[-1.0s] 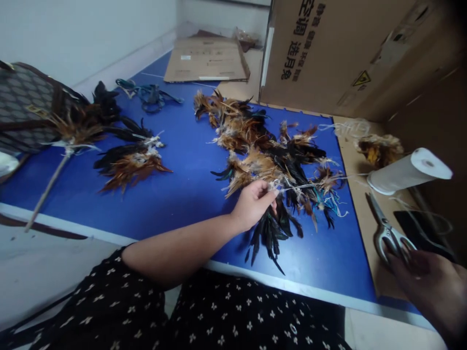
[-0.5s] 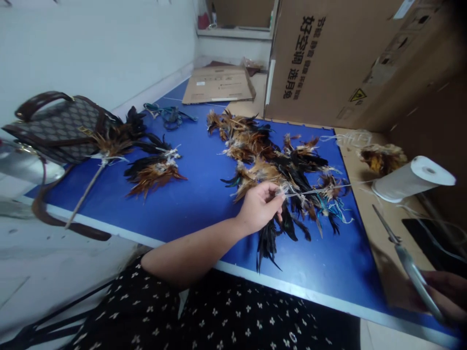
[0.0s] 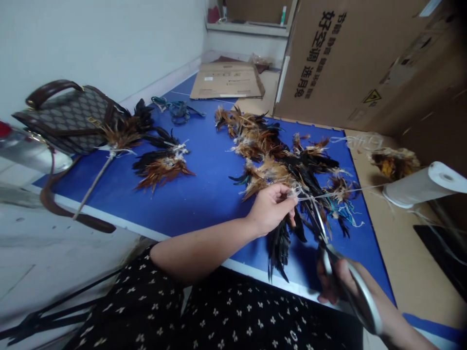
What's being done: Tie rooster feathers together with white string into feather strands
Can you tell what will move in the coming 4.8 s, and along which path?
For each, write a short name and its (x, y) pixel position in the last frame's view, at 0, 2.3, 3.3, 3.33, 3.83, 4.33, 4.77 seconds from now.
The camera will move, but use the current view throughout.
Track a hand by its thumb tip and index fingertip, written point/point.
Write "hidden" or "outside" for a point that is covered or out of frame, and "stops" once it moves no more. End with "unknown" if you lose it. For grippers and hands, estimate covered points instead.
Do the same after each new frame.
silver scissors: (330, 255) (395, 235) stops
black feather bundle tied with white string: (280, 233) (177, 156) stops
long black feather bundle: hidden (343, 172) (271, 179) (271, 179) (269, 184) (278, 184) (277, 186)
teal string: hidden (330, 205) (303, 196) (302, 196) (310, 197) (303, 198) (302, 199)
left hand: (306, 198)/(293, 200) (311, 211)/(310, 212) (302, 186)/(299, 185) (302, 186)/(299, 185) (301, 191)/(299, 193) (314, 206)/(303, 201) (308, 203)/(304, 203)
right hand: (328, 259)/(319, 278) (340, 195)/(339, 206) (309, 201)/(300, 212) (310, 200)/(301, 212) (321, 197)/(320, 202) (306, 206)/(304, 203) (306, 205)/(305, 205)

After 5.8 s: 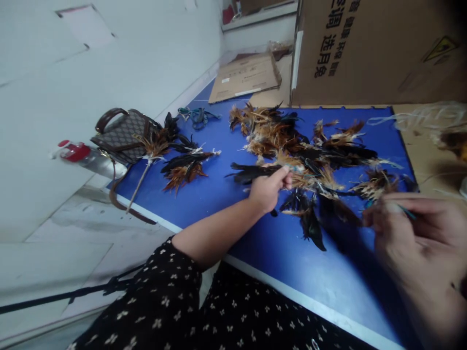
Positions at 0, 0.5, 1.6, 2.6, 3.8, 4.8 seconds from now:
long black feather bundle: (261, 173) (276, 195) (273, 211) (275, 202) (286, 231) (294, 217)
teal string: (324, 198) (324, 195) (332, 201) (329, 201) (329, 211) (333, 210)
left hand: (294, 166)/(288, 176) (320, 194)/(309, 195) (322, 199)/(312, 202) (319, 201)/(310, 203) (321, 220)/(319, 218) (315, 190)/(320, 187)

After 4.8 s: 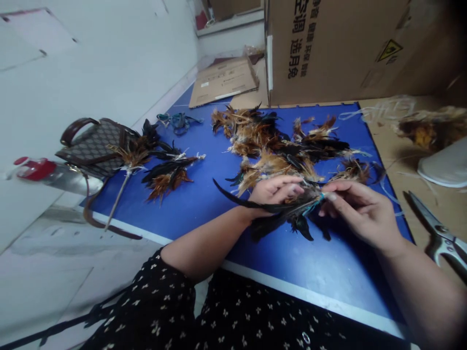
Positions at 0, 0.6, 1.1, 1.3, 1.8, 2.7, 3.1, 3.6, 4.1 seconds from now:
long black feather bundle: (281, 212) (282, 218) (279, 219) (282, 222) (281, 220) (281, 219) (284, 219) (284, 223) (285, 227)
teal string: (315, 201) (302, 194) (304, 197) (305, 196) (307, 194) (305, 193) (304, 193) (304, 196) (311, 189)
left hand: (297, 184)/(302, 181) (310, 202)/(308, 207) (306, 198)/(304, 205) (305, 195)/(303, 203) (302, 197)/(303, 203) (305, 195)/(303, 203) (307, 201)/(301, 208) (306, 205)/(302, 211) (308, 209)/(307, 213)
right hand: (328, 195)/(324, 191) (313, 200)/(309, 179) (306, 199)/(308, 208) (307, 198)/(308, 207) (313, 198)/(311, 205) (307, 197)/(307, 194) (306, 197)/(307, 198) (308, 198)/(308, 199) (312, 201)/(315, 200)

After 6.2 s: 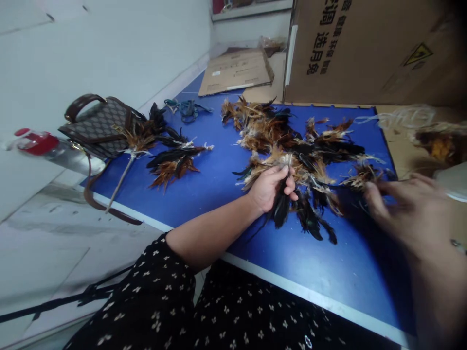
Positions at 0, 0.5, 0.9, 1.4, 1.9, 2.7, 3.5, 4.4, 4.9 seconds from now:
long black feather bundle: (281, 197) (281, 199) (285, 209) (283, 207) (284, 210) (283, 209) (288, 208) (282, 207) (286, 202)
brown and black feather bunch: hidden hidden hidden (342, 138) (344, 164) (315, 201) (311, 200) (302, 205) hidden
reddish-brown and black feather bunch: hidden hidden hidden hidden hidden hidden (330, 149) (306, 139) (297, 188)
left hand: (292, 166)/(293, 172) (290, 166)/(291, 172) (305, 174)/(303, 183) (306, 173)/(302, 187) (313, 177)/(308, 183) (315, 183)/(304, 186) (315, 182)/(304, 183) (305, 175)/(309, 177) (297, 170)/(301, 171)
right hand: (356, 191)/(362, 194) (360, 192)/(364, 199) (343, 178)/(346, 173) (338, 143)/(351, 153) (333, 176)/(338, 174) (311, 197)/(315, 191) (317, 190)/(316, 191) (318, 126)/(321, 131) (315, 185)/(316, 188)

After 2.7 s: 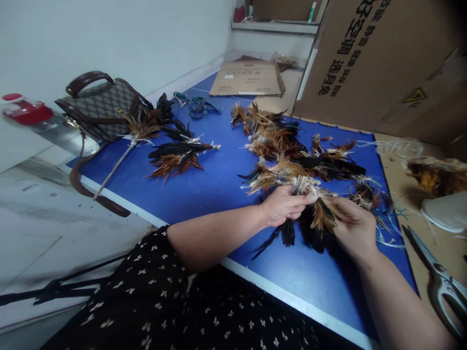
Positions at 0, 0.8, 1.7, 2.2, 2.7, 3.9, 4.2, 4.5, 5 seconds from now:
long black feather bundle: (290, 218) (292, 217) (288, 216) (291, 211) (292, 222) (294, 231) (301, 240) (298, 247) (291, 246)
brown and black feather bunch: (321, 214) (316, 212) (309, 217) hidden hidden hidden hidden hidden hidden
reddish-brown and black feather bunch: hidden (341, 166) (317, 153) (310, 200) (318, 209) hidden hidden hidden hidden
left hand: (326, 197)/(311, 198) (323, 196)/(310, 195) (317, 188)/(317, 190) (307, 182)/(309, 183) (321, 200)/(312, 199) (327, 202)/(317, 210) (339, 223)/(327, 231) (342, 236)/(330, 247) (348, 254)/(323, 249)
right hand: (316, 210)/(319, 204) (322, 203)/(320, 204) (328, 143)/(329, 148) (322, 199)/(322, 202) (335, 198)/(326, 201) (346, 197)/(343, 202) (340, 205)/(333, 203) (328, 214)/(320, 214) (322, 219)/(318, 220)

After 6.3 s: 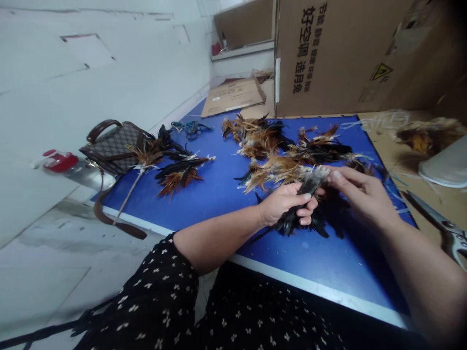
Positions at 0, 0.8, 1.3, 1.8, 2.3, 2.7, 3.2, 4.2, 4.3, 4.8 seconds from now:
long black feather bundle: (301, 199) (296, 210) (295, 209) (276, 198) (276, 202) (283, 209) (281, 205) stops
small black feather tuft: hidden hidden hidden hidden hidden hidden (308, 202) (313, 170) (314, 173) (365, 153)
left hand: (318, 197)/(319, 196) (323, 196)/(320, 201) (319, 194)/(315, 196) (288, 158)/(285, 168) (299, 165)/(284, 173) (309, 177)/(296, 188) (302, 169)/(289, 178) (287, 162)/(283, 176) (287, 163)/(284, 177) (301, 169)/(286, 175)
right hand: (329, 175)/(322, 178) (318, 182)/(316, 183) (323, 179)/(316, 171) (316, 184)/(319, 193) (312, 190)/(320, 197) (317, 189)/(325, 197) (308, 193)/(312, 197) (312, 184)/(308, 189) (312, 183)/(311, 189) (347, 167)/(346, 165)

